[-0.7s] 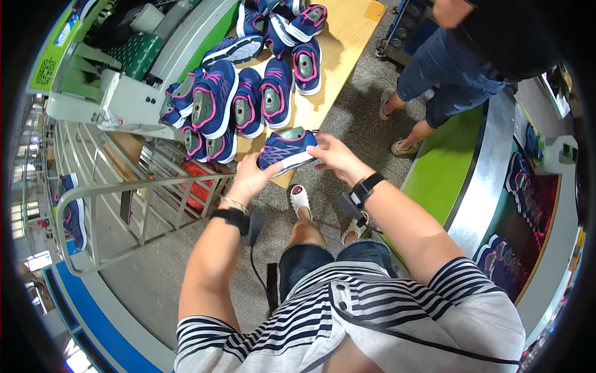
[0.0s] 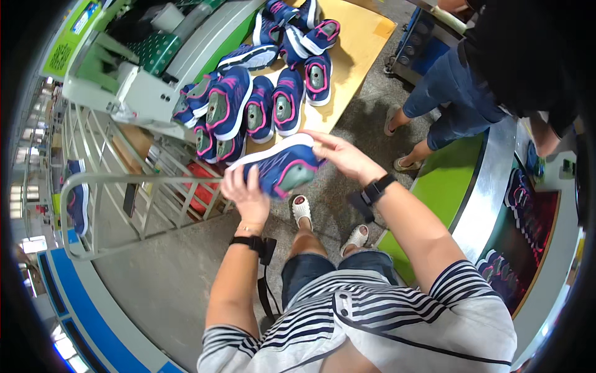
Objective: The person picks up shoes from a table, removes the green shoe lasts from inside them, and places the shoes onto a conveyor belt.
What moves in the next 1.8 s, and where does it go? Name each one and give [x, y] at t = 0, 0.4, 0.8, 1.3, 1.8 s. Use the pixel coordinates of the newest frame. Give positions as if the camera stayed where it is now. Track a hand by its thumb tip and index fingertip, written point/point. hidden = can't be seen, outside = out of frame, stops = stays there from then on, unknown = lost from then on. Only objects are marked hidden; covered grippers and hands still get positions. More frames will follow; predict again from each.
navy and pink sneaker with green last: [277, 167] [299, 176] [296, 177] [294, 170] [279, 131]
left hand: [266, 186]/[258, 165] [297, 171]/[277, 165] [273, 171]/[272, 167] [236, 159]/[255, 148] [223, 112]/[241, 107]
right hand: [312, 154]/[302, 136] [304, 166]/[310, 155] [316, 163]/[311, 155] [329, 145]/[320, 150] [324, 112]/[310, 116]

